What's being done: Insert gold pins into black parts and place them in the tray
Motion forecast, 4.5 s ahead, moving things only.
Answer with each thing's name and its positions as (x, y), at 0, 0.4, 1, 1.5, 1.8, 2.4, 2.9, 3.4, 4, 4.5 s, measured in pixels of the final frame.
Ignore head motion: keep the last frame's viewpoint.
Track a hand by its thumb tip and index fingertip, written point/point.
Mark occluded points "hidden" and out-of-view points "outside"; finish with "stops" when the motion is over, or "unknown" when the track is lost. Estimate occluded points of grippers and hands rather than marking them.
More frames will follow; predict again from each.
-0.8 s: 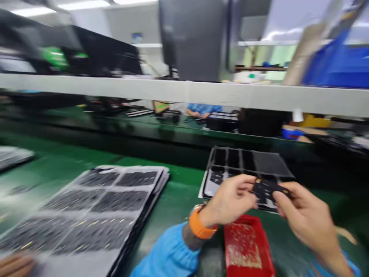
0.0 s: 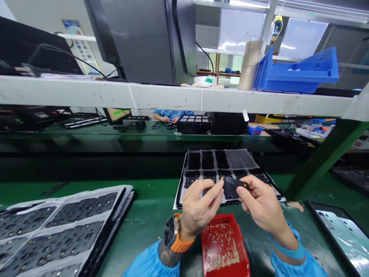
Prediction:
black plastic part: (234, 187) (234, 188) (231, 189) (231, 188) (230, 189) (229, 189) (218, 187) (222, 192) (223, 191) (220, 193)
left hand: (218, 189)/(223, 183) (218, 189)/(224, 183) (217, 191)/(221, 189) (216, 189)/(222, 188) (221, 187)/(218, 177) (222, 196)/(226, 183) (211, 190)/(218, 178) (215, 197)/(219, 192) (216, 194)/(217, 195) (214, 189)/(217, 190)
right hand: (238, 186)/(237, 192) (237, 187)/(237, 194) (234, 187)/(235, 193) (233, 187)/(234, 193) (234, 188)/(230, 185) (230, 193)/(215, 191) (234, 201)/(234, 207) (228, 194)/(226, 198) (230, 188)/(227, 188) (227, 190)/(223, 187)

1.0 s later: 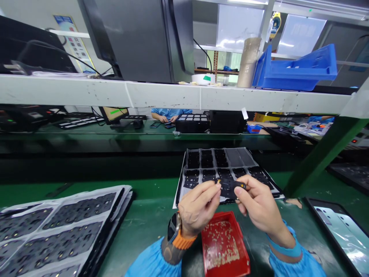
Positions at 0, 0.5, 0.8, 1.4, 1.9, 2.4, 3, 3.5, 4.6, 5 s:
black plastic part: (231, 188) (230, 187) (229, 187) (228, 188) (218, 186) (222, 191) (223, 190) (219, 191) (213, 200) (215, 182)
left hand: (216, 190)/(221, 188) (216, 188)/(222, 187) (220, 185)/(217, 175) (221, 195)/(226, 182) (211, 188)/(217, 177) (214, 196)/(218, 191) (216, 192)/(217, 193) (214, 188)/(216, 188) (209, 186)/(211, 195) (221, 184)/(219, 181)
right hand: (234, 185)/(234, 192) (233, 186)/(233, 191) (234, 187)/(229, 184) (229, 191)/(215, 190) (233, 199)/(234, 205) (228, 193)/(225, 196) (230, 187)/(227, 186) (226, 189)/(222, 185) (220, 197)/(223, 208) (222, 182)/(223, 191)

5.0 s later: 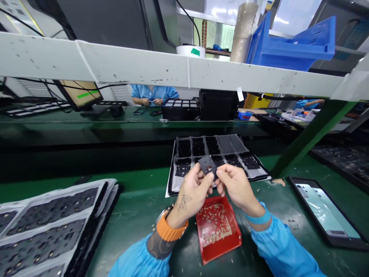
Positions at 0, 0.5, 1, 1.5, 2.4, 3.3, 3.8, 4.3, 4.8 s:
black plastic part: (208, 169) (208, 172) (213, 178) (214, 179) (214, 184) (213, 185) stops
left hand: (214, 171)/(212, 169) (208, 177)/(204, 187) (212, 184)/(207, 193) (213, 184)/(207, 193) (213, 188)/(211, 194) (209, 190)/(209, 197) (208, 192)/(210, 198) (207, 191)/(205, 197) (206, 191)/(204, 199)
right hand: (216, 170)/(216, 178) (218, 180)/(214, 184) (223, 186)/(225, 192) (224, 188)/(226, 193) (223, 190)/(223, 194) (222, 180)/(222, 182) (223, 181)/(226, 183) (222, 179)/(225, 182) (221, 181)/(222, 183)

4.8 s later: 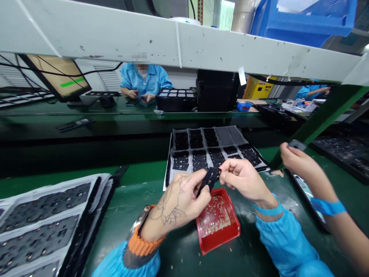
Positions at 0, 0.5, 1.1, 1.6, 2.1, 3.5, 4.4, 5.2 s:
black plastic part: (209, 180) (212, 184) (209, 178) (210, 181) (211, 166) (178, 168) hidden hidden
black plastic part: hidden hidden hidden hidden hidden hidden (198, 167) (192, 175)
left hand: (204, 186)/(201, 194) (206, 190)/(209, 192) (206, 184)/(202, 192) (206, 188)/(205, 194) (210, 175)/(209, 175) unknown
right hand: (220, 175)/(221, 177) (223, 177)/(224, 179) (220, 172)/(220, 176) (221, 175)/(221, 178) (212, 167)/(214, 167) (183, 162)/(182, 163) (210, 165)/(202, 166) (212, 171)/(201, 172)

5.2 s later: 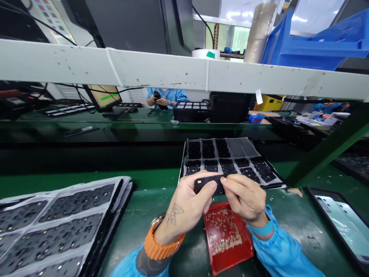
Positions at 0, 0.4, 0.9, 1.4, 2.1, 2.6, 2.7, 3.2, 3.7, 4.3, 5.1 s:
black plastic part: (210, 185) (210, 185) (207, 177) (213, 180) (221, 181) (221, 181) (221, 181) (221, 180) (222, 181) (223, 179) (225, 179)
left hand: (217, 181)/(222, 177) (217, 180)/(222, 176) (213, 175)/(213, 176) (221, 180)/(220, 180) (223, 182)/(223, 181) (219, 176)/(218, 177) (218, 177)/(217, 177) (215, 178)/(217, 177) (216, 177)/(218, 177) (217, 184)/(220, 174) (227, 184)/(226, 172)
right hand: (229, 182)/(219, 183) (229, 182)/(219, 184) (233, 184)/(240, 190) (225, 192)/(228, 191) (229, 181)/(230, 184) (230, 179)/(231, 184) (229, 179)/(230, 185) (230, 179)/(230, 184) (230, 180)/(230, 185) (232, 177)/(232, 182) (236, 178)/(231, 175)

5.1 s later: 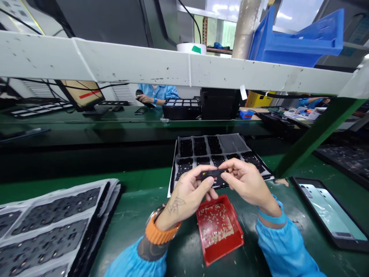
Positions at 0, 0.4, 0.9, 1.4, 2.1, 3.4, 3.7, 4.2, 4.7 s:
black plastic part: (214, 175) (211, 181) (211, 177) (210, 175) (209, 176) (205, 171) (203, 171) (209, 178) (207, 176)
left hand: (215, 179)/(215, 168) (212, 179)/(214, 175) (208, 173)/(212, 170) (209, 170)/(210, 169) (206, 168)/(206, 169) (207, 176)/(200, 190) (206, 176)/(202, 190) (210, 181)/(202, 196) (207, 179)/(198, 193)
right hand: (224, 173)/(220, 171) (223, 168)/(219, 177) (220, 173)/(222, 178) (219, 172)/(220, 176) (214, 174)/(216, 178) (215, 182)/(218, 189) (214, 183)/(214, 190) (216, 188)/(220, 191) (216, 189)/(216, 192)

